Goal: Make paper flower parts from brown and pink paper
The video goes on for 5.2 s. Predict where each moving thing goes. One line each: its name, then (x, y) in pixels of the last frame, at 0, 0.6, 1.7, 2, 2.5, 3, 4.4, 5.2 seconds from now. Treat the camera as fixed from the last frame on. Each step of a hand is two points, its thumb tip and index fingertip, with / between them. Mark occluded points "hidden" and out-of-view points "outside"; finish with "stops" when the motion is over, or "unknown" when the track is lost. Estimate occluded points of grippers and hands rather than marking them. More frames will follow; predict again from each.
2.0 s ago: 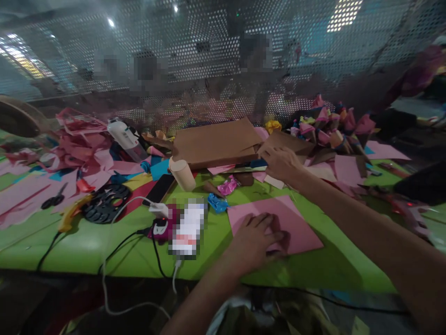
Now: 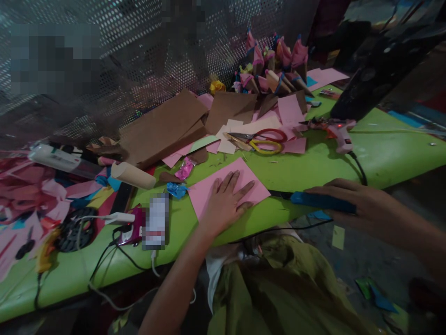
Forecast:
blue utility knife: (315, 200) (317, 205) (290, 220) (289, 221) (279, 228) (253, 239) (228, 130) hidden
folded pink paper sheet: (230, 192) (231, 191) (232, 192) (234, 193) (235, 193) (237, 193) (235, 195) (219, 163)
right hand: (327, 205)/(304, 192) (324, 211)/(303, 197) (298, 225)/(279, 212) (295, 226)/(278, 212) (287, 233)/(271, 219) (261, 245)/(247, 230) (234, 132)/(228, 126) (225, 138)/(234, 142)

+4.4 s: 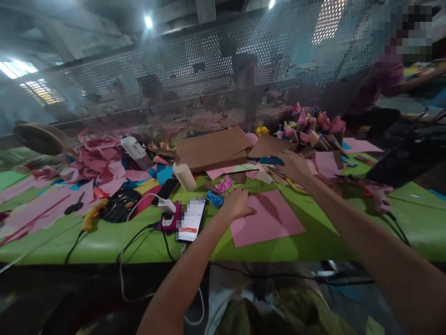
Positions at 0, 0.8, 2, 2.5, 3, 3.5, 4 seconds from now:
folded pink paper sheet: (266, 218) (260, 184) (256, 189) (272, 214) (274, 226) (269, 218) (273, 221)
left hand: (255, 213)/(248, 197) (246, 179)/(245, 181) (245, 200)/(226, 183) (289, 245)/(271, 213) (280, 261)/(282, 240) (260, 230)/(262, 235) (256, 231)/(256, 236)
right hand: (276, 164)/(271, 158) (274, 165)/(277, 171) (293, 153)/(291, 147) (306, 227)/(285, 220) (313, 241)/(294, 238) (313, 223)/(307, 222) (312, 227)/(311, 229)

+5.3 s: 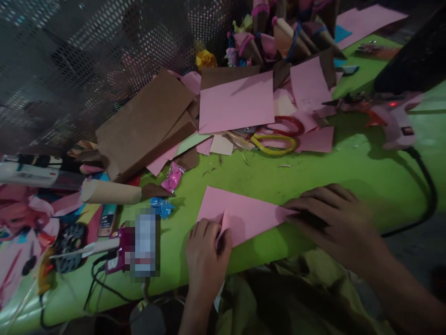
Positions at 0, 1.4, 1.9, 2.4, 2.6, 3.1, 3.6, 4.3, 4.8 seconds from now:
folded pink paper sheet: (240, 215) (240, 215) (233, 215) (234, 215) (235, 214) (234, 216) (236, 217) (239, 211) (246, 246)
left hand: (222, 229)/(222, 239) (225, 230)/(225, 232) (234, 237)/(242, 228) (267, 262)/(260, 228) (268, 260)/(259, 229) (263, 258)/(257, 230) (246, 272)/(243, 241) (231, 283)/(222, 251) (238, 267)/(237, 244)
right hand: (288, 211)/(284, 210) (298, 214)/(279, 209) (298, 212)/(280, 207) (295, 208)/(279, 204) (294, 219)/(280, 201) (285, 252)/(264, 235) (301, 243)/(283, 225) (294, 251)/(282, 241) (258, 233)/(242, 219)

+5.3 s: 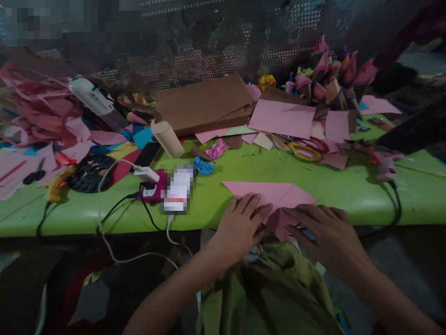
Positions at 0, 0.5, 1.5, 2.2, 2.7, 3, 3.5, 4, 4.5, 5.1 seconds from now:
folded pink paper sheet: (275, 201) (276, 207) (269, 196) (273, 195) (272, 191) (272, 190) (269, 192) (269, 193) (278, 206) (275, 196)
left hand: (268, 230)/(269, 206) (260, 234)/(263, 206) (252, 230)/(254, 211) (257, 229)/(260, 207) (283, 238)/(282, 207) (283, 240)/(283, 205) (267, 232)/(271, 207) (264, 209)/(265, 183) (262, 205)/(266, 197) (269, 221)/(268, 204)
right hand: (291, 222)/(283, 208) (302, 234)/(291, 206) (303, 204)/(301, 207) (296, 200)/(314, 211) (296, 197)/(298, 197) (315, 202)/(312, 187) (305, 223)/(296, 208) (293, 201)/(282, 179) (312, 217)/(302, 219) (312, 208)/(300, 206)

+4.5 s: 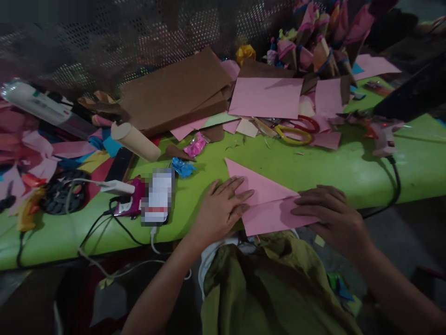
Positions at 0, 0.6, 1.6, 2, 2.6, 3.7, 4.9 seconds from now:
blue utility knife: hidden hidden hidden hidden (273, 107) (282, 106) (347, 173)
folded pink paper sheet: (266, 202) (262, 192) (256, 189) (255, 189) (255, 190) (257, 192) (255, 194)
flat pink paper sheet: (266, 98) (266, 98) (266, 98) (259, 98) (256, 82) (261, 98) (261, 98)
left hand: (248, 205)/(253, 193) (257, 221)/(257, 201) (240, 203)/(249, 191) (243, 205)/(250, 192) (242, 207)/(250, 193) (245, 212)/(247, 185) (244, 215)/(248, 214)
right hand: (303, 210)/(293, 214) (302, 200)/(290, 199) unknown

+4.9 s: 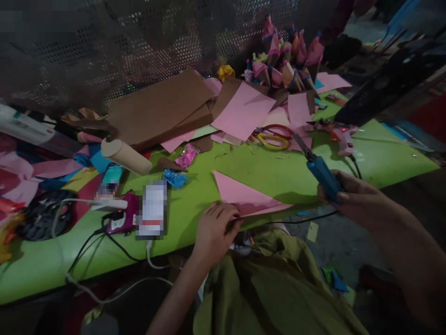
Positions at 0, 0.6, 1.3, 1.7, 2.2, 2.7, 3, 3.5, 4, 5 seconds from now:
blue utility knife: (321, 173) (314, 205) (322, 213) (321, 212) (321, 216) (309, 220) (305, 221) (297, 223) (287, 226) (273, 234)
left hand: (237, 219)/(241, 218) (224, 212)/(247, 194) (248, 218)/(255, 197) (254, 226)/(259, 197) (257, 229)/(259, 198) unknown
right hand: (327, 195)/(321, 180) (317, 216)/(308, 199) (326, 221)/(314, 206) (328, 222)/(313, 206) (325, 226)/(309, 210) (313, 228)/(298, 212) (309, 229)/(293, 213) (301, 231)/(286, 215) (290, 234)/(275, 215) (276, 247)/(263, 228)

